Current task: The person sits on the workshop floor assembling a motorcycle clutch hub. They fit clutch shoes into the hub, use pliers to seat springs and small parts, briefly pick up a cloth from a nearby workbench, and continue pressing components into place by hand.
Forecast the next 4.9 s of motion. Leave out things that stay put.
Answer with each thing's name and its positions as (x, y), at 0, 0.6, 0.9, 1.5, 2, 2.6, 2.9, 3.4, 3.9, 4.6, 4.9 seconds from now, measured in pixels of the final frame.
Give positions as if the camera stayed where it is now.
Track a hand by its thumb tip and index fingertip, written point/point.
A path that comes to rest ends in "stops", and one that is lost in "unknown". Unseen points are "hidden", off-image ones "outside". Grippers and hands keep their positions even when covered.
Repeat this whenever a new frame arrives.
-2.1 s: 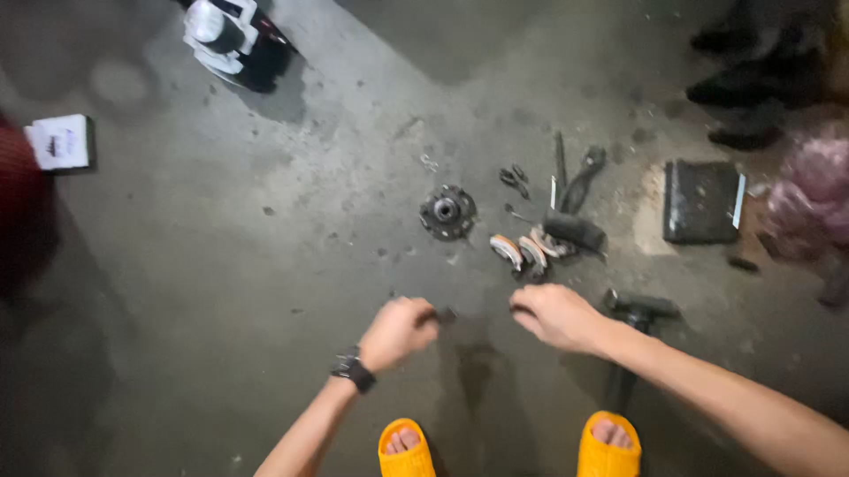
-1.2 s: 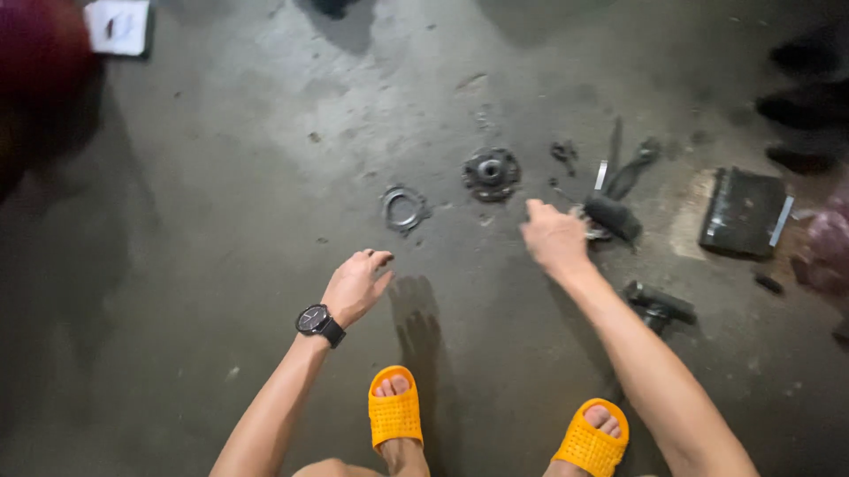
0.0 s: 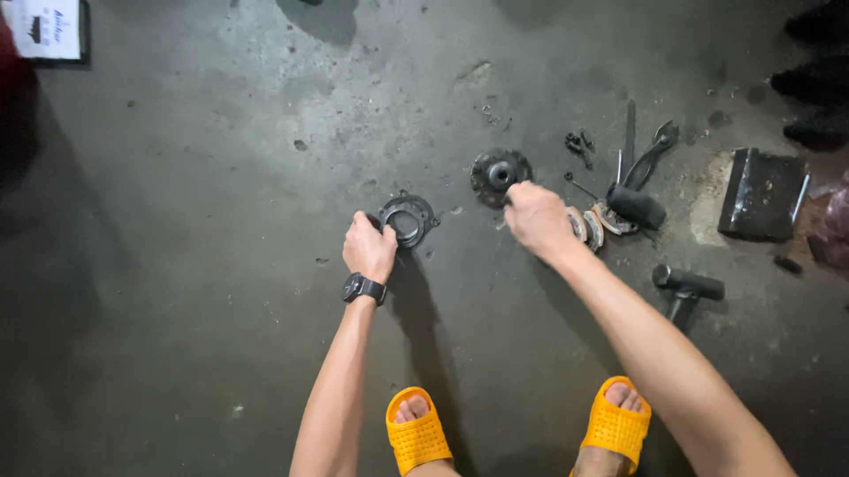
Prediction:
round dark clutch hub: (500, 176) (492, 204) (492, 204) (492, 204) (492, 204) (498, 199) (504, 205) (496, 242) (497, 232) (493, 221) (495, 216)
curved clutch shoe: (576, 225) (576, 225) (576, 225) (563, 234) (508, 256) (529, 213) (534, 224) (507, 259) (484, 291) hidden hidden
curved clutch shoe: (593, 231) (593, 231) (593, 231) (593, 231) (593, 231) (593, 231) (593, 231) (592, 233) (556, 275) (521, 251) (522, 243)
metal ring plate with tabs: (407, 219) (470, 255) (410, 227) (418, 218) stops
left hand: (387, 224)/(369, 224) (444, 252)/(445, 249) (390, 222)/(388, 218) (494, 247)/(489, 235) (509, 244)/(508, 241) (488, 225)/(483, 224) (481, 226)/(481, 224) (483, 244)/(474, 224) (481, 259)/(467, 255) (480, 251)/(462, 238) (476, 245)/(464, 239)
right hand: (508, 208)/(514, 202) (497, 246)/(491, 242) (528, 246)/(532, 242) (541, 232)/(551, 215) (509, 265)/(511, 233) (526, 236)/(533, 203) (533, 248)/(528, 220) (580, 239)/(599, 240) (545, 276)/(558, 251) (527, 259)/(528, 223) (524, 254)/(528, 216)

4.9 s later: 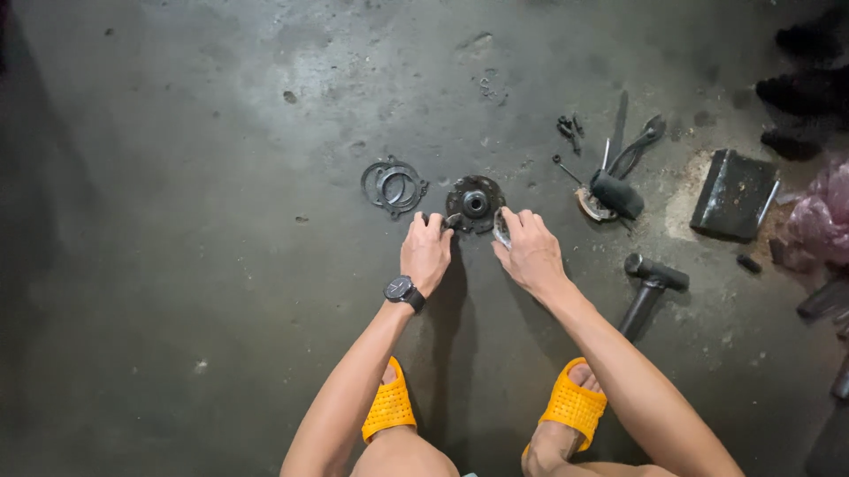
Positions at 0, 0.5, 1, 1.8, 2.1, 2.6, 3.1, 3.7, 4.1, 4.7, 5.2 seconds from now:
round dark clutch hub: (475, 203) (478, 235) (495, 249) (474, 236) (474, 230) (478, 227) (481, 226) stops
curved clutch shoe: (501, 231) (480, 285) (486, 297) (464, 292) (466, 286) (471, 281) (470, 282) (472, 282) stops
curved clutch shoe: (593, 207) (593, 207) (584, 240) (528, 257) (507, 245) (520, 245) (521, 249) (518, 248) (517, 250) (517, 248) (528, 209)
small black rubber damper: (557, 159) (557, 159) (557, 159) (557, 159) (557, 159) (557, 159) (520, 187) (492, 206) (483, 207) hidden hidden
left hand: (450, 234)/(439, 227) (442, 218)/(446, 205) (467, 244)/(467, 230) (469, 246)/(474, 234) (469, 243)/(474, 233) (472, 242)/(475, 237) (473, 244)/(477, 235) (471, 244)/(476, 234) (473, 244)/(477, 233) (473, 243)/(478, 233) (477, 251)/(483, 229)
right hand: (496, 246)/(504, 209) (520, 267)/(524, 248) (555, 246)/(585, 239) (528, 266)/(536, 234) (510, 259)/(509, 225) (534, 215)/(539, 197) (518, 199)/(519, 188) (492, 217)/(493, 205) (487, 216)/(488, 204) (494, 220)/(487, 208) (551, 223)/(571, 185)

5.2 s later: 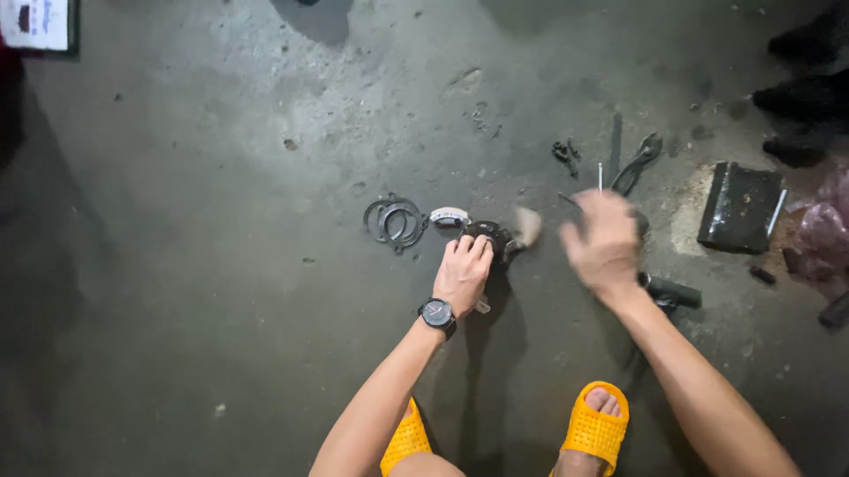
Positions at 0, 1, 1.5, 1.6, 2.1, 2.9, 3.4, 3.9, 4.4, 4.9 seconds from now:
round dark clutch hub: (486, 245) (487, 255) (488, 246) (488, 245) (487, 237) (486, 238) (487, 239) (497, 236) (487, 228) (489, 226)
curved clutch shoe: (448, 216) (430, 234) hidden hidden hidden hidden hidden (488, 287) (530, 253) (537, 244)
curved clutch shoe: (482, 303) (494, 306) (533, 263) (534, 265) (529, 253) (519, 254) (511, 228) (499, 213) hidden hidden
curved clutch shoe: (527, 228) (498, 235) (476, 220) (475, 221) (472, 212) (471, 214) (470, 216) (481, 238) (491, 259) (496, 256)
left hand: (482, 267)/(486, 244) (484, 278)/(491, 220) (493, 256)/(462, 212) (494, 258)/(465, 217) (494, 251)/(465, 215) (494, 251)/(462, 219) (495, 252)/(464, 217) (491, 249)/(464, 232) (476, 271)/(486, 210) (486, 268)/(482, 206)
right hand: (553, 237)/(569, 200) (554, 141)/(562, 137) (545, 144)/(550, 130) (532, 144)/(540, 137) (518, 226)/(519, 212) (508, 231)/(511, 214) (545, 223)/(544, 195) (530, 225)/(523, 203) (585, 133)/(586, 126) (569, 118)/(574, 120)

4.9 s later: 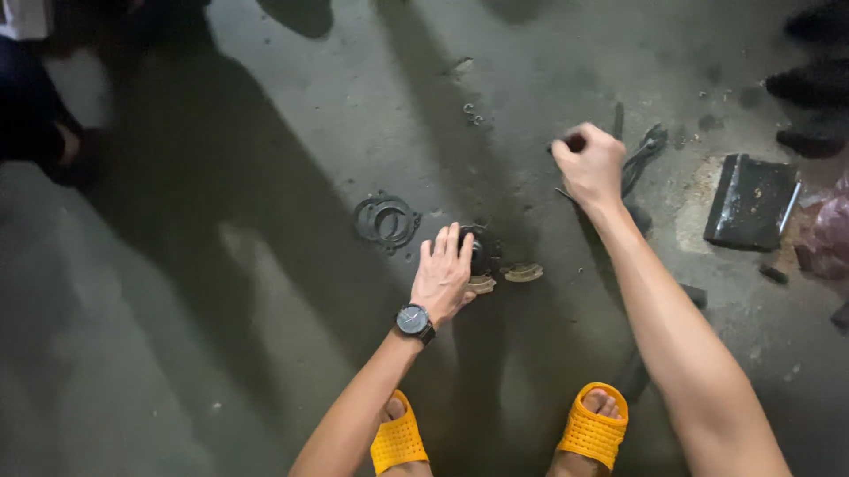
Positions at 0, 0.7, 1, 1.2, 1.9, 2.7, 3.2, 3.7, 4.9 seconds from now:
round dark clutch hub: (474, 252) (469, 252) (470, 256) (472, 254) (477, 249) (484, 288) (486, 275) (463, 236) (475, 243)
curved clutch shoe: (523, 273) hidden hidden hidden (496, 235) hidden hidden hidden hidden
left hand: (470, 295)/(467, 232) (479, 297)/(450, 229) (476, 299)/(451, 231) (477, 299)/(451, 231) (480, 289)/(456, 228) (491, 348)/(467, 257) (505, 332)/(478, 236) (483, 247)/(449, 211) (485, 276)/(449, 222)
right hand: (559, 142)/(566, 144) (484, 242)/(484, 229) (487, 245)/(487, 234) (485, 246)/(484, 233) (528, 228)/(536, 198) (520, 274)/(488, 249) (488, 308)/(493, 231) (482, 311)/(485, 301) (486, 222)/(509, 214)

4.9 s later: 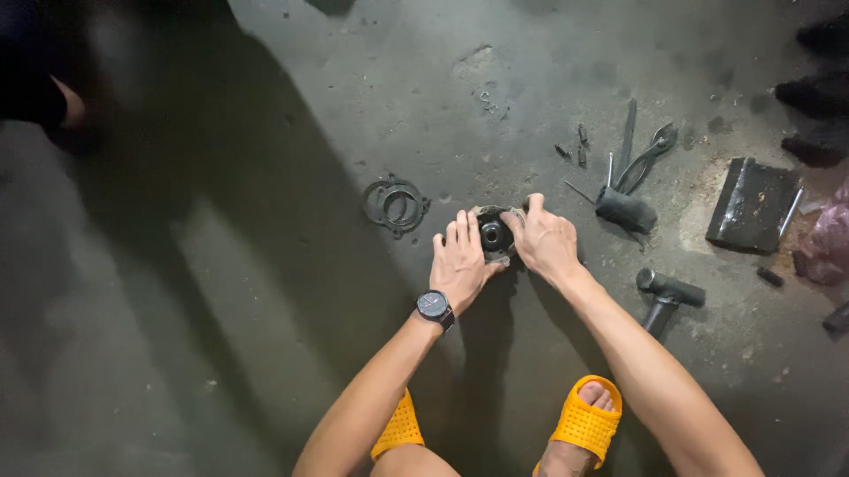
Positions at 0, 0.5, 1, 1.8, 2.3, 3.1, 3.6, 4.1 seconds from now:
round dark clutch hub: (494, 235) (495, 231) (494, 235) (495, 232) (496, 233) (508, 259) (511, 244) (515, 247)
left hand: (501, 268)/(470, 211) (505, 267)/(470, 211) (506, 264)/(471, 211) (507, 261)/(471, 209) (504, 266)/(472, 209) (518, 304)/(490, 213) (522, 298)/(498, 202) (522, 304)/(513, 196)
right hand: (506, 214)/(529, 208) (518, 221)/(518, 209) (518, 217)/(520, 205) (513, 230)/(516, 217) (557, 218)/(566, 202) (549, 241)/(515, 231) (511, 288)/(515, 199) (542, 262)/(515, 209)

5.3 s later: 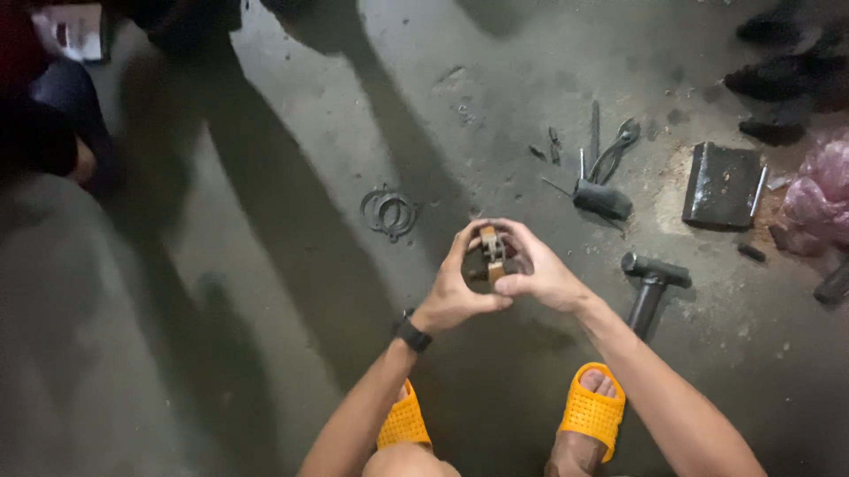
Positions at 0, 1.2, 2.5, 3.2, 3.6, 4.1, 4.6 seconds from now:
round dark clutch hub: (492, 256) (473, 222) stops
dark pliers: (613, 151) (613, 151) (518, 253) (507, 243) (525, 244) (503, 249) (514, 247)
small dark coil spring: (537, 152) hidden (461, 222) (457, 222) (457, 225) (463, 224) (465, 226)
left hand: (508, 303)/(487, 223) (473, 203)/(475, 197) (451, 222)/(452, 209) (456, 226)/(459, 214) (454, 227)/(456, 216) (455, 225)/(459, 214) (459, 228)/(464, 217)
right hand: (499, 287)/(489, 223) (535, 178)/(531, 180) (516, 266)/(506, 272) (502, 263)/(497, 266) (514, 257)/(522, 256) (508, 268)/(497, 278) (501, 270)/(500, 268)

